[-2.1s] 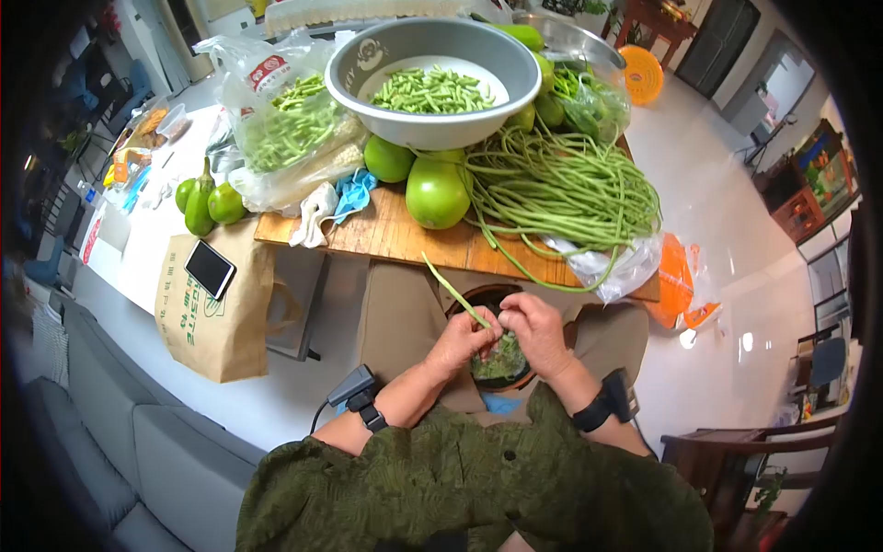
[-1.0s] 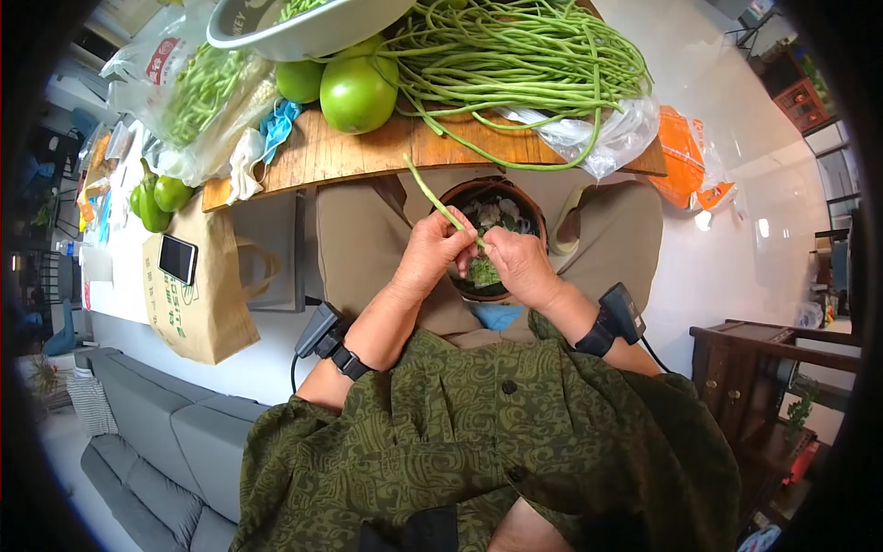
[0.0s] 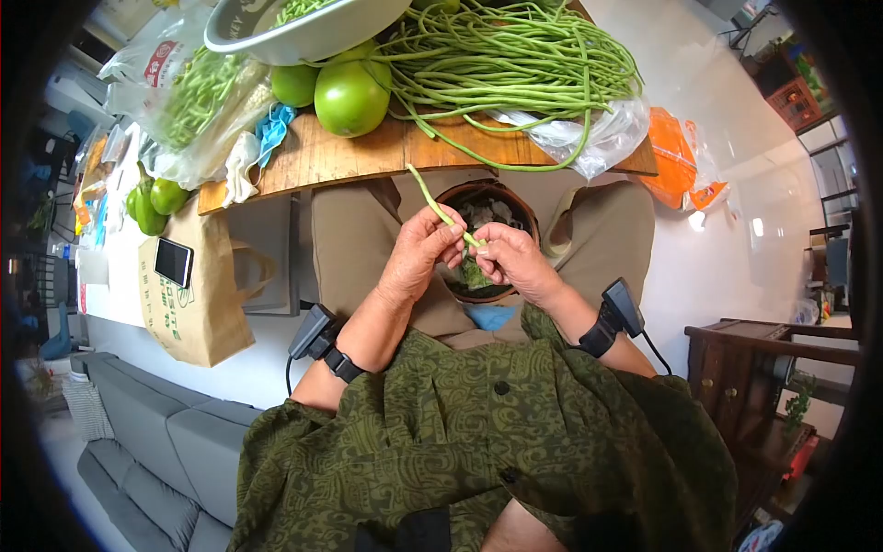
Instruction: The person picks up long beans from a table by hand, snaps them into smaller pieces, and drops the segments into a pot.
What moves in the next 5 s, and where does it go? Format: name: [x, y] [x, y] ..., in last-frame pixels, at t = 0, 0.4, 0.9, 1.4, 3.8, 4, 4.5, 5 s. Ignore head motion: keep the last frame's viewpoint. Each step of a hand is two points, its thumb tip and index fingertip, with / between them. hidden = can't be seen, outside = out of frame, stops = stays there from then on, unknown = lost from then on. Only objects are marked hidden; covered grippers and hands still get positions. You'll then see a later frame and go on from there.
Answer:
short green bean length, snapped into pieces: [443, 214] [448, 217] [447, 216] [461, 230] [473, 241] [472, 233] [479, 234] [473, 241]
left hand: [459, 225]/[459, 224] [468, 233]/[466, 232] [470, 231]/[470, 230] [463, 224]/[465, 229] [479, 240]/[480, 239] [463, 223]/[479, 226] [458, 219]/[477, 232] [473, 231]/[478, 263]
right hand: [483, 243]/[477, 252] [480, 247]/[480, 249] [481, 236]/[478, 245] [484, 241]/[474, 250] [494, 231]/[494, 237] [496, 225]/[492, 233] [496, 227]/[496, 231] [482, 255]/[489, 252]

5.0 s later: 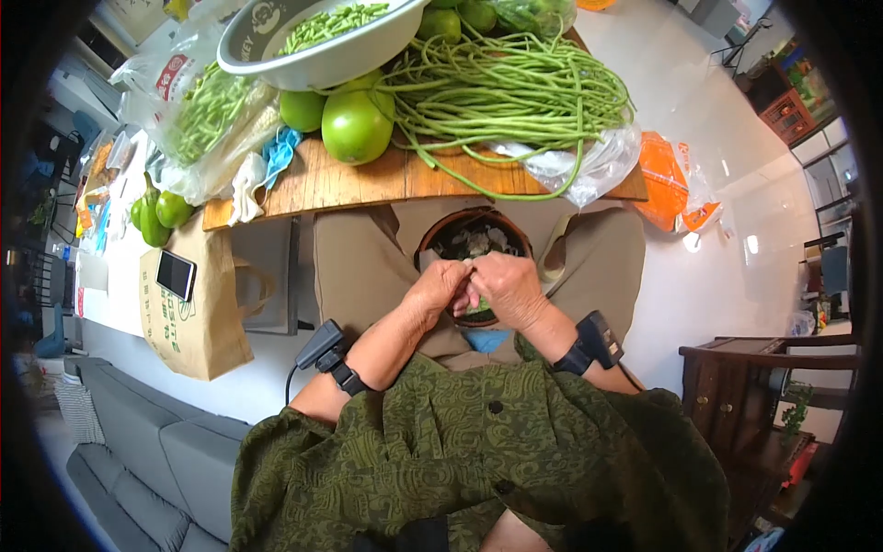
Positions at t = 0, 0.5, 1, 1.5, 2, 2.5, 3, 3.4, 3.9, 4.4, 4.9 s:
short green bean length, snapped into pieces: [469, 266] [476, 270] [512, 260] [473, 258] [429, 256] hidden hidden hidden hidden hidden hidden
whole long green bean: hidden hidden hidden hidden hidden hidden hidden hidden [463, 68] outside outside
left hand: [469, 257]/[474, 288] [472, 264]/[466, 274] [469, 268]/[470, 244] [441, 241]/[478, 252] [419, 217]/[430, 238] outside [488, 45]/[501, 37] [517, 120]/[515, 113] [453, 30]/[461, 31] outside unknown
right hand: [477, 280]/[484, 277] [478, 273]/[489, 276] [509, 238]/[505, 250] [449, 282]/[456, 270] [483, 258]/[490, 244] [478, 300]/[481, 296] [477, 307]/[481, 303] [483, 306]/[485, 303] [477, 304]/[478, 297] [474, 282]/[475, 274] [478, 266]/[478, 263]

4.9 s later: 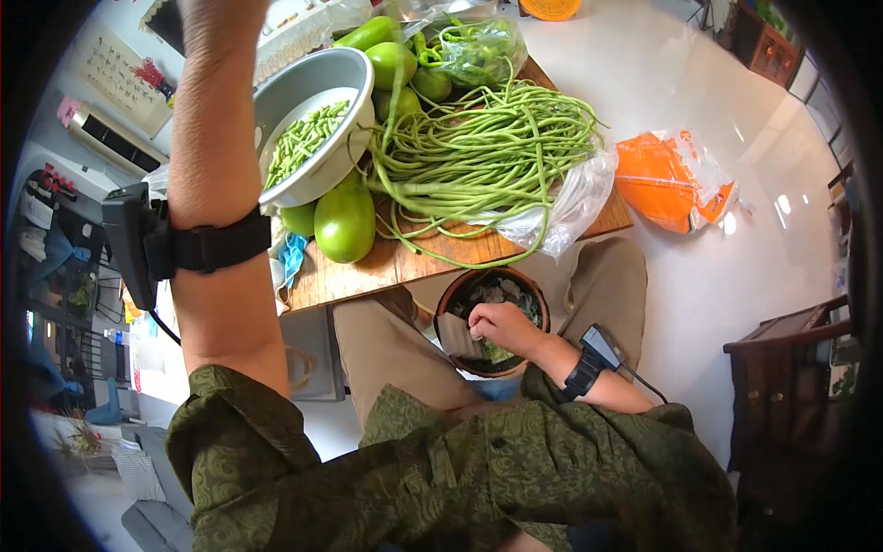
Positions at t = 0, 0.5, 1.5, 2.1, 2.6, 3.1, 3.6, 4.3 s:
whole long green bean: [393, 103] [510, 81] [485, 93] [496, 98] [488, 100] [505, 114] [502, 92] [509, 124]
right hand: [473, 329]/[474, 326] [486, 350]/[490, 348] [491, 360]/[495, 354] [490, 358]/[494, 353] [492, 358]/[496, 353] [489, 353]/[491, 350] [509, 279]/[520, 236] [536, 180]/[550, 127]

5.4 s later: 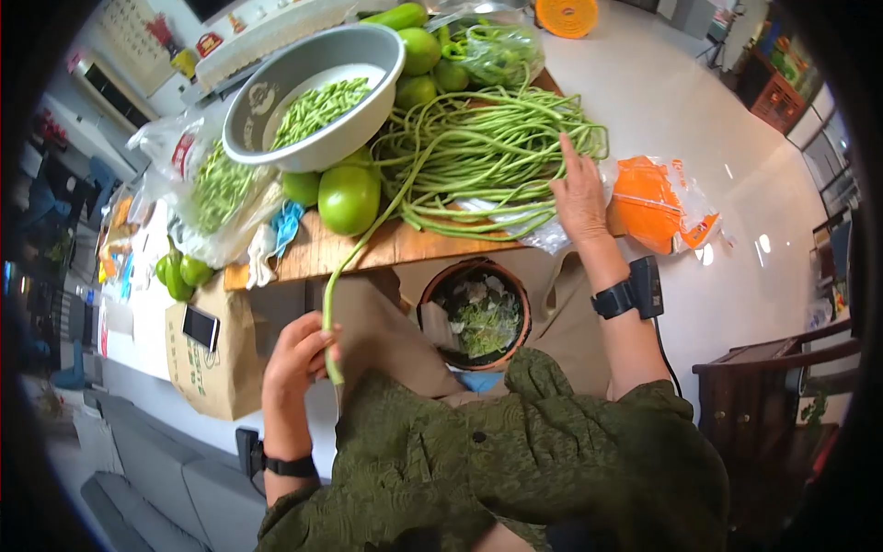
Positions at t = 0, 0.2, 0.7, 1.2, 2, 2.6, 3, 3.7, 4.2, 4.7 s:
whole long green bean: [393, 207] [379, 224] [378, 250] [372, 256] [393, 245] [400, 252] [394, 257] [393, 250] [391, 253] [385, 253]
left hand: [328, 333]/[336, 332] [382, 331]/[388, 330] [430, 322]/[433, 323] [424, 317]/[426, 321] [457, 347]/[452, 338] [455, 357]/[454, 353] [463, 351]/[459, 346] [461, 346]/[462, 341] stops
right hand: [559, 181]/[566, 135] [565, 196]/[570, 150] [475, 330]/[467, 321] [460, 346]/[446, 359] [477, 355]/[468, 359] [478, 357]/[480, 353] [480, 346]/[483, 343] [479, 347]/[479, 350] [480, 346]/[480, 350] [475, 340]/[475, 349]

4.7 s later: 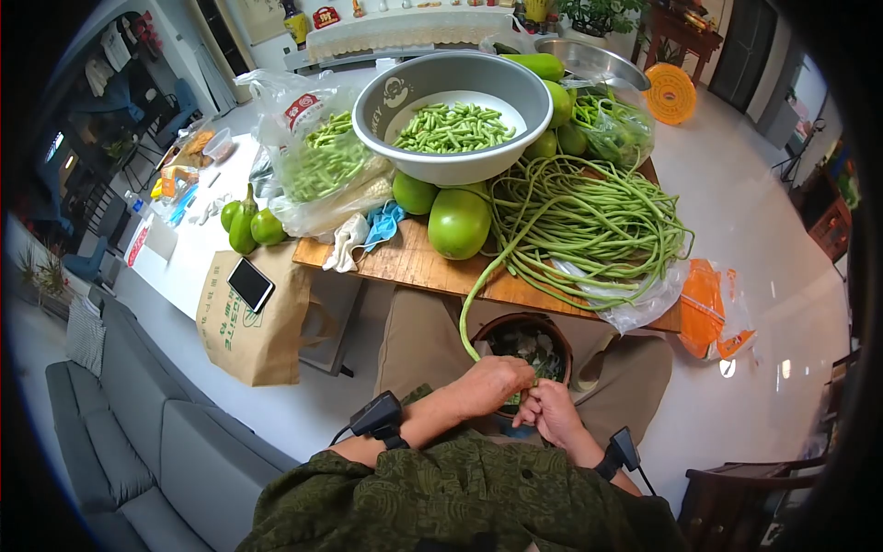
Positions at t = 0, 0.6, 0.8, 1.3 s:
left hand: [522, 389]/[524, 383] [520, 388]/[533, 361] [532, 378]/[538, 358] [509, 370]/[513, 367]
right hand: [532, 390]/[530, 398] [532, 388]/[530, 378] stops

